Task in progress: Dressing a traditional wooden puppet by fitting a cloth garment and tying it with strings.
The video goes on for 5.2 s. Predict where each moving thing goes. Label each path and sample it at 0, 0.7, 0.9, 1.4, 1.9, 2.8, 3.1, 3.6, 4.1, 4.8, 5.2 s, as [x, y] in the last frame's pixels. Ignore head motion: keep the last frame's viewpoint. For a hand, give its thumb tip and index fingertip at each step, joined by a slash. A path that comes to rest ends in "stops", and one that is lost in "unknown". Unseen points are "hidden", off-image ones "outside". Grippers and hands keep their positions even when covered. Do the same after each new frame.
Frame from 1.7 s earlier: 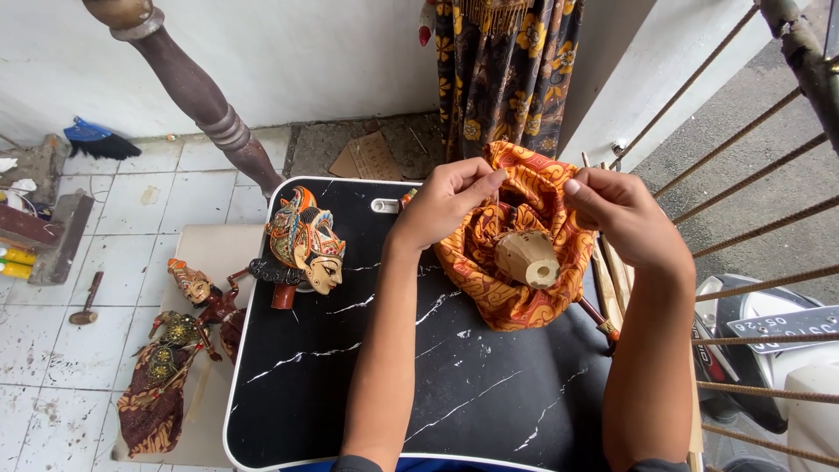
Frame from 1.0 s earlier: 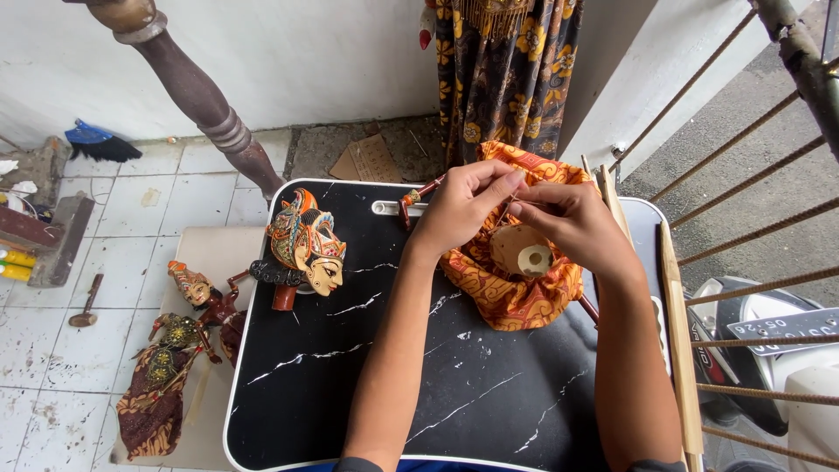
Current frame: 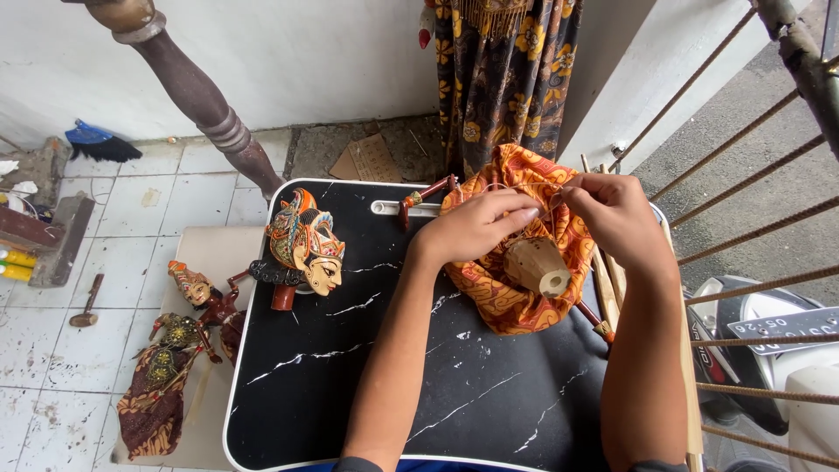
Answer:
headless wooden puppet body: [532, 260] [538, 269] [540, 265] [542, 271] [544, 270] stops
thin white string: [544, 210] [553, 211] [555, 206] [554, 210] [555, 211] [552, 206] [544, 218] [534, 186] [519, 239] [525, 253] [530, 245]
left hand: [533, 208]/[545, 210] [537, 244]/[547, 184] [545, 232]/[548, 194] [550, 258]/[555, 194] [547, 257]/[554, 192] [553, 264]/[552, 181] [550, 204]/[562, 198] [462, 153]/[469, 169] [455, 213]/[440, 229] [511, 259]/[499, 257] [534, 219]/[521, 232]
right hand: [569, 197]/[557, 214] [576, 204]/[576, 223] [573, 196]/[569, 217] [573, 194]/[568, 216] [576, 202]/[576, 225] [570, 201]/[575, 220] [571, 196]/[569, 218] [567, 193]/[561, 213] [566, 217]/[577, 233] [556, 254]/[551, 242] [550, 237]/[557, 249]

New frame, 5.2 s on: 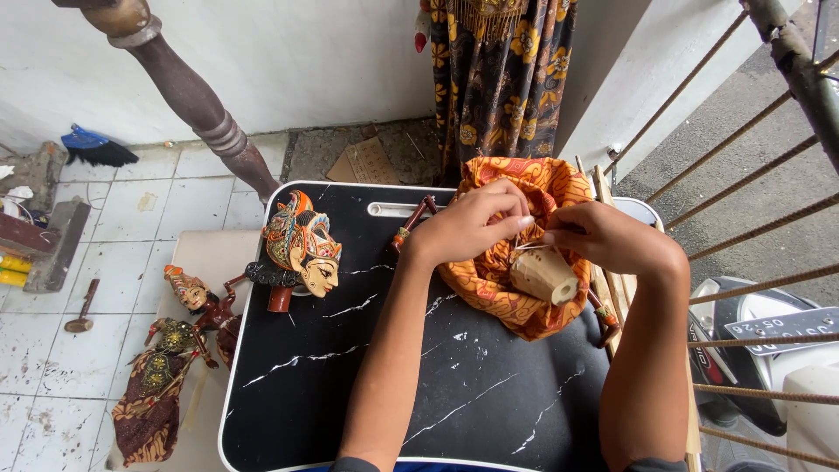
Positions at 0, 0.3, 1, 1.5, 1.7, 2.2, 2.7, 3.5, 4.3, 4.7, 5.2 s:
thin white string: [524, 245] [516, 239] [523, 231] [524, 237] [524, 235] [524, 227] [524, 228] [531, 221] [523, 213] stops
left hand: [528, 219]/[515, 233] [525, 202]/[519, 218] [526, 211]/[514, 230] [527, 226]/[510, 245] [519, 224]/[502, 241] [516, 200]/[509, 220] [518, 184]/[527, 192] [525, 200]/[537, 189] [528, 207]/[520, 191] [522, 205]/[506, 191] [524, 206]/[513, 190]
right hand: [544, 238]/[552, 249] [543, 236]/[556, 256] [544, 182]/[553, 202] [530, 196]/[551, 211] [531, 196]/[552, 211] [541, 179]/[547, 200] [551, 186]/[535, 189] [538, 206]/[538, 188] [530, 202]/[527, 198] [528, 212]/[524, 199] [528, 193]/[523, 191]

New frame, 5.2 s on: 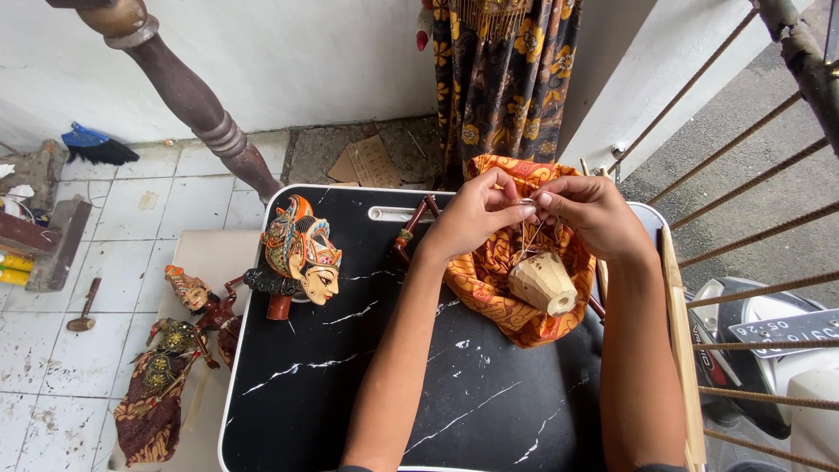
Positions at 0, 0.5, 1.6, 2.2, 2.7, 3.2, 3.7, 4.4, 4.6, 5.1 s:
left hand: [529, 213]/[518, 196] [522, 214]/[524, 199] [534, 230]/[538, 218] [525, 223]/[531, 222] [528, 218]/[538, 221] [534, 220]/[542, 217] stops
right hand: [533, 200]/[528, 198] [537, 226]/[532, 225] [536, 219]/[532, 212] [534, 210]/[531, 202] [532, 207]/[530, 202] [536, 208]/[536, 198] [533, 209]/[532, 209] stops

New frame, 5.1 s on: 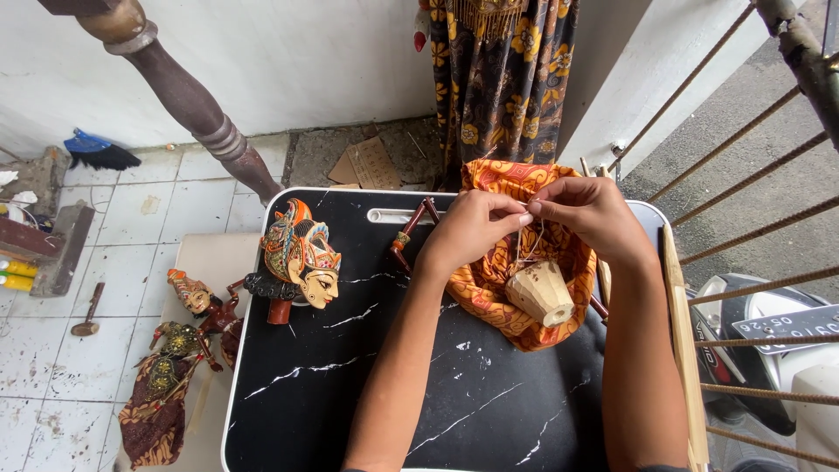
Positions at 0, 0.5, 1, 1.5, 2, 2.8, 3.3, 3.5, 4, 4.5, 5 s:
thin white string: [528, 231] [529, 229] [521, 232] [526, 235] [517, 237] [534, 247] [535, 263] [534, 264] [538, 268] [517, 280] [513, 299]
left hand: [526, 219]/[535, 214] [532, 223]/[542, 222] [525, 213]/[533, 218] [518, 206]/[528, 221] [522, 214]/[530, 215] [521, 254]/[513, 258] [516, 283]/[504, 288] [510, 290]/[498, 295] [505, 304]/[495, 310] [513, 226]/[512, 220] [497, 218]/[469, 170]
right hand: [527, 211]/[530, 206] [537, 207]/[536, 200] [537, 219]/[533, 220] [536, 219]/[532, 211] [531, 222]/[530, 217] [564, 223]/[568, 231] [554, 255]/[559, 259] [552, 249]/[557, 253] [560, 239]/[558, 239] [566, 228]/[562, 230] [551, 233]/[557, 174]

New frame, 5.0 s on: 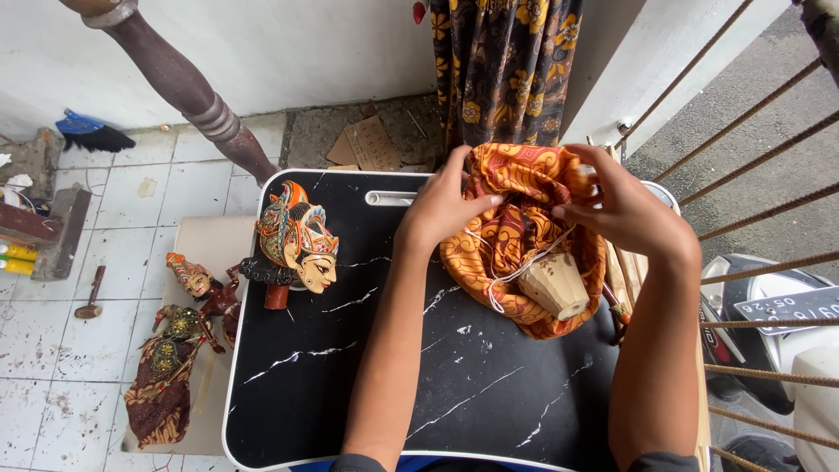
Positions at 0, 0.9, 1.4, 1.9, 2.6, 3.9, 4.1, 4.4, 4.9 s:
orange batik cloth garment: [523, 239] [528, 260] [519, 268] [522, 284] [531, 282] [516, 268] [517, 270] [527, 270] [514, 252]
headless wooden puppet body: [551, 281] [539, 292] [539, 309] [536, 314] [521, 215] [513, 192] [511, 190] [523, 176] [489, 161]
left hand: [499, 200]/[469, 148] [476, 172]/[501, 203] [466, 230]/[497, 202] [507, 208]/[504, 205] [507, 229]/[501, 218] [500, 203]/[487, 193] [486, 194]/[482, 192] [503, 189]/[511, 155] [513, 185]/[500, 141]
right hand: [555, 216]/[562, 153] [555, 264]/[556, 150] [582, 232]/[566, 221] [567, 248]/[552, 242] [582, 227]/[574, 239] [582, 215]/[584, 136] [586, 200]/[574, 174] [580, 186]/[578, 175] [543, 221]/[543, 151]

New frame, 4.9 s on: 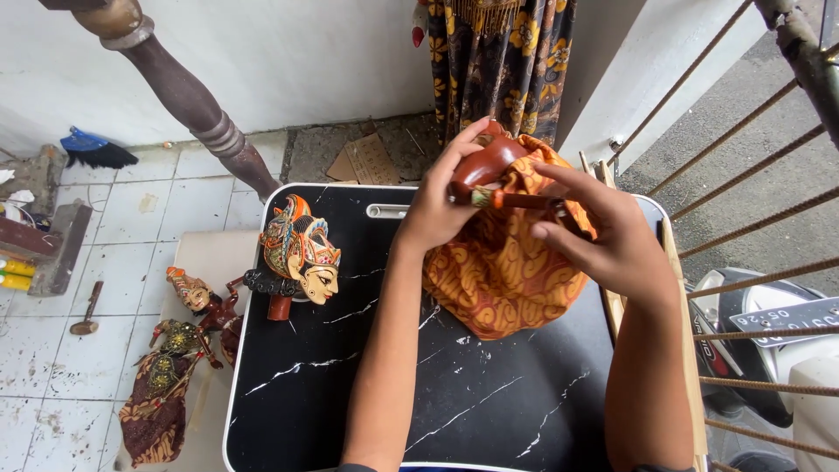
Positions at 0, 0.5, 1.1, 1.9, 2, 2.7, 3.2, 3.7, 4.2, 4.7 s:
orange batik cloth garment: [509, 256] [495, 222] [491, 202] [489, 252] [492, 255] [495, 259] [498, 226] [483, 236] [480, 250] [484, 255]
headless wooden puppet body: [485, 173] [442, 147] [419, 148] [471, 191] [475, 191] [488, 193] [504, 245] [498, 264] [498, 272] [498, 283]
left hand: [508, 197]/[495, 156] [444, 165]/[434, 131] [422, 165]/[409, 133] [486, 186]/[502, 158] [489, 185]/[507, 158] [459, 209]/[470, 149] [460, 246]/[499, 167] [430, 245]/[457, 202] [482, 263]/[487, 184] [455, 251]/[492, 205]
right hand: [537, 230]/[535, 165] [606, 239]/[605, 175] [572, 186]/[575, 162] [490, 256]/[526, 152] [495, 258]/[519, 163] [517, 248]/[537, 193] [521, 229]/[541, 179] [501, 263]/[502, 186] [500, 262]/[485, 189] [499, 265]/[488, 203]

